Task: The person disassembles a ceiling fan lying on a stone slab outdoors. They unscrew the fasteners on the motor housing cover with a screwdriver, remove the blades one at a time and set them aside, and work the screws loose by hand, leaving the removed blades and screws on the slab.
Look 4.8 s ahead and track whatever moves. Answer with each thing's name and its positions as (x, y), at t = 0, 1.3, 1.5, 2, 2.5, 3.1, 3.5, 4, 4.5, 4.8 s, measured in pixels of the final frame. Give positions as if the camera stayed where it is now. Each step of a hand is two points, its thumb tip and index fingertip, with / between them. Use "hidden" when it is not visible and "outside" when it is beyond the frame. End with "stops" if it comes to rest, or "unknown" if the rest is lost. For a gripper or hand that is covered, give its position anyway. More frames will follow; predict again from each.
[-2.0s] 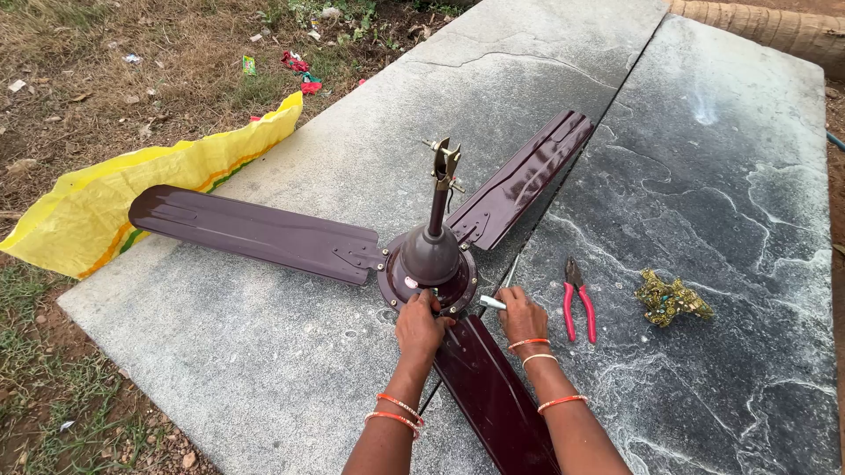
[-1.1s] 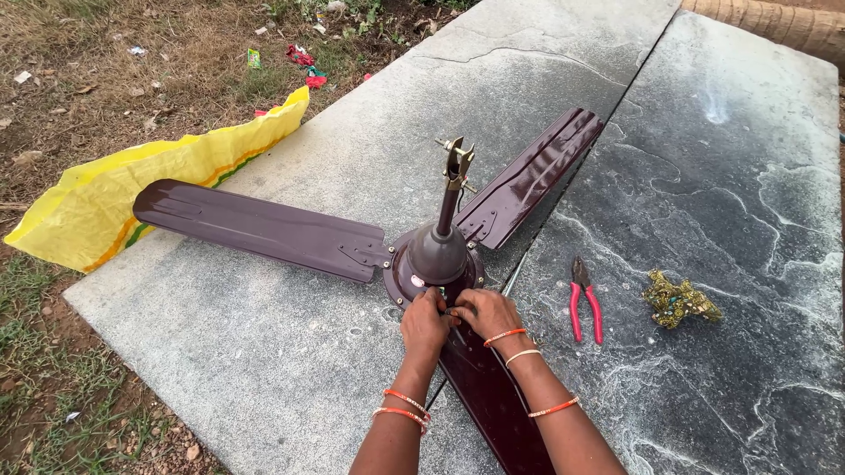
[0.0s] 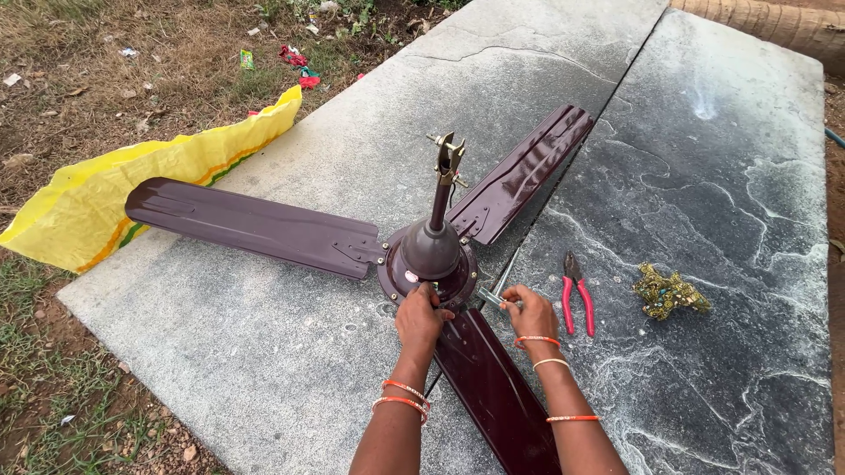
maroon fan blade: (494, 398) (494, 398) (494, 398) (496, 403) (511, 392) (560, 379) (578, 376) (590, 367) (650, 386) (637, 385)
clump of gold tinsel: (667, 293) (667, 293) (667, 293) (667, 293) (667, 293) (667, 293) (667, 293) (667, 293) (667, 293) (650, 277)
small metal screw: (503, 305) (525, 334) stops
left hand: (450, 317)/(430, 305) (447, 316)/(426, 304) (446, 316)/(425, 303) (447, 314)/(426, 302) (450, 292)/(425, 299) (480, 320)/(463, 324) (547, 411)/(544, 381) (560, 395)/(569, 368) (561, 413)/(551, 385) (546, 414)/(546, 395)
right hand: (499, 302)/(504, 294) (520, 334)/(533, 329) (495, 342)/(504, 339) (488, 349)/(488, 350) (508, 335)/(507, 336) (571, 297)/(569, 301) (605, 298)/(600, 303) (549, 346)/(626, 324) (621, 330)/(695, 342) (609, 312)/(649, 326)

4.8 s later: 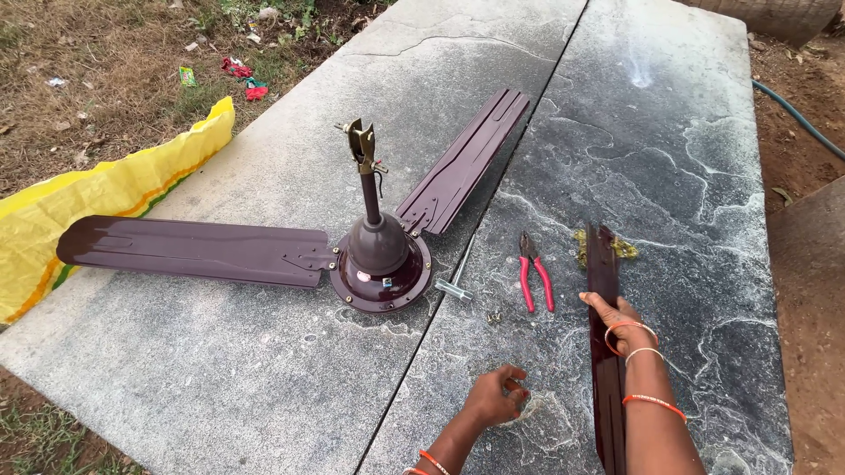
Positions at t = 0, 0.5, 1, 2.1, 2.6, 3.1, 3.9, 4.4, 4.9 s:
maroon fan blade: (606, 354) (564, 335) (584, 353) (582, 350) stops
metal T-handle screwdriver: (456, 281) (456, 281) (456, 281) (456, 281) (456, 281) (456, 282) (480, 281) (506, 291) (447, 281)
clump of gold tinsel: (601, 247) (528, 231) (546, 236) stops
left hand: (526, 395)/(525, 376) (506, 373)/(510, 357) (463, 344)/(465, 331) (385, 295)/(375, 301) (383, 297)/(376, 305) (404, 296)/(392, 310) (386, 331)/(329, 301) (396, 328)/(342, 301) (401, 325)/(346, 292)
right hand: (572, 286)/(614, 294) (523, 282)/(581, 264) (554, 308)/(630, 301) (550, 313)/(623, 307) (527, 293)/(557, 269) (450, 302)/(450, 271) (472, 300)/(476, 282) (503, 297)/(511, 290) (457, 278)/(465, 274)

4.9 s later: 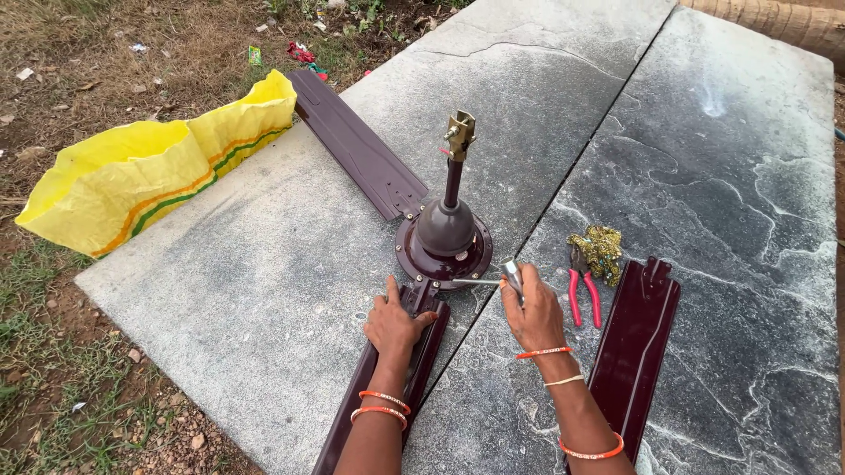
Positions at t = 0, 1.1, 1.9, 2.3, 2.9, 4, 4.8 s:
metal T-handle screwdriver: (504, 278) (463, 264) (449, 253) (451, 263) (444, 274) (448, 262) (446, 269)
left hand: (436, 318)/(387, 278) (451, 331)/(420, 270) (453, 345)/(419, 271) (449, 345)/(417, 269) stops
right hand: (504, 280)/(512, 277) (470, 273)/(480, 265) (463, 265)/(466, 249) (467, 261)/(457, 253) (459, 271)/(445, 269) (456, 245)/(440, 226) (453, 258)/(438, 203)

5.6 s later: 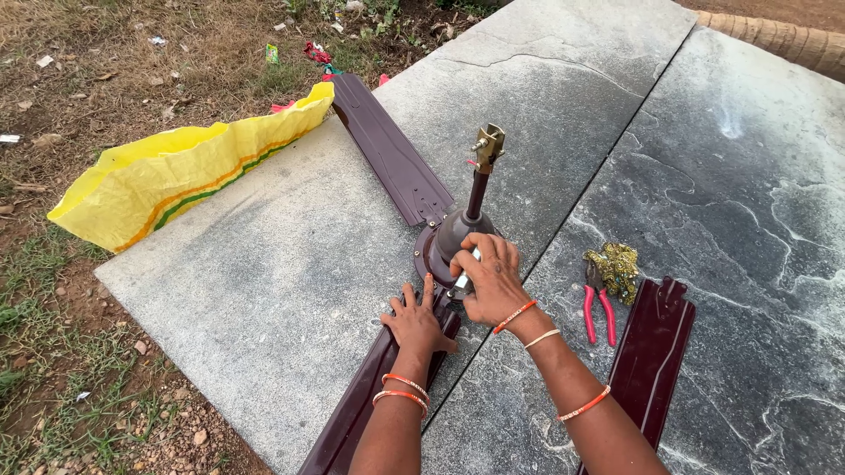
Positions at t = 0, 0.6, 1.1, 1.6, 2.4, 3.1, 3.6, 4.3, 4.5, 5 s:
right hand: (473, 293)/(459, 274) (479, 278)/(473, 223) (465, 284)/(467, 261) (463, 270)/(457, 251) (494, 278)/(469, 230) (461, 276)/(458, 259) (491, 286)/(489, 231) (450, 268)/(458, 267) (466, 276)/(451, 245) (474, 284)/(467, 240)

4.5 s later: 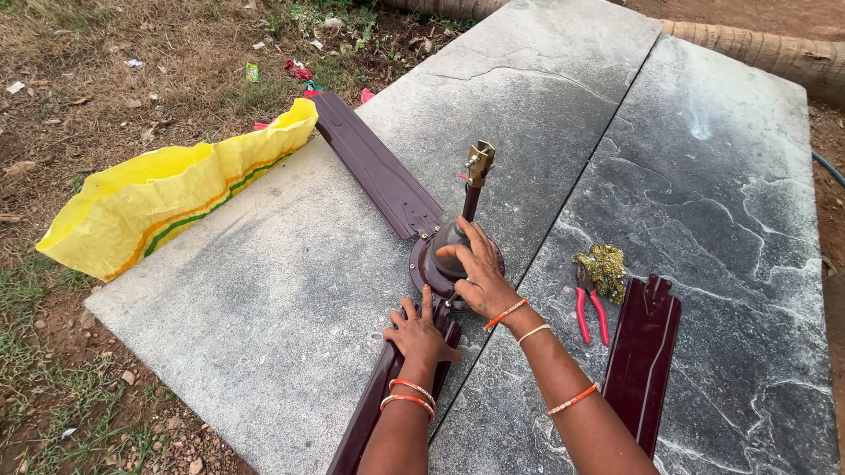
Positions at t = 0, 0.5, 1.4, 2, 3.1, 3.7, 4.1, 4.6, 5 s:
metal T-handle screwdriver: (461, 282) (455, 273) (463, 264) (461, 271) (465, 270) (461, 272) (465, 272) (466, 266) (464, 282)
right hand: (461, 286)/(445, 256) (469, 293)/(460, 249) (475, 273)/(454, 252) (477, 271)/(459, 257) (476, 277)/(454, 261) (479, 268)/(458, 253) (462, 270)/(460, 259) (480, 278)/(465, 236) (477, 284)/(459, 278)

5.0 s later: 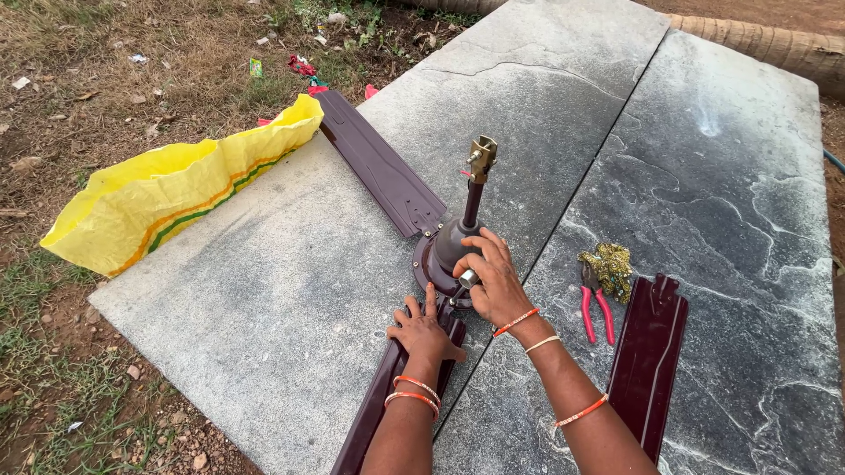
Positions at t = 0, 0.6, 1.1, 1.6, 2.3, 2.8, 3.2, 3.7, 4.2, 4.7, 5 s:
metal T-handle screwdriver: (467, 280) (466, 272) (467, 283) (471, 262) (482, 266) (521, 286) (507, 318) (496, 322) (504, 298) stops
right hand: (481, 282)/(462, 276) (470, 287)/(466, 231) (481, 282)/(466, 280) (469, 278)/(458, 248) (489, 279)/(486, 242) (529, 301)/(518, 269) (524, 333)/(497, 311) (492, 345)/(470, 322) (467, 322)/(470, 312) (445, 302)/(453, 293) (452, 296)/(451, 288)

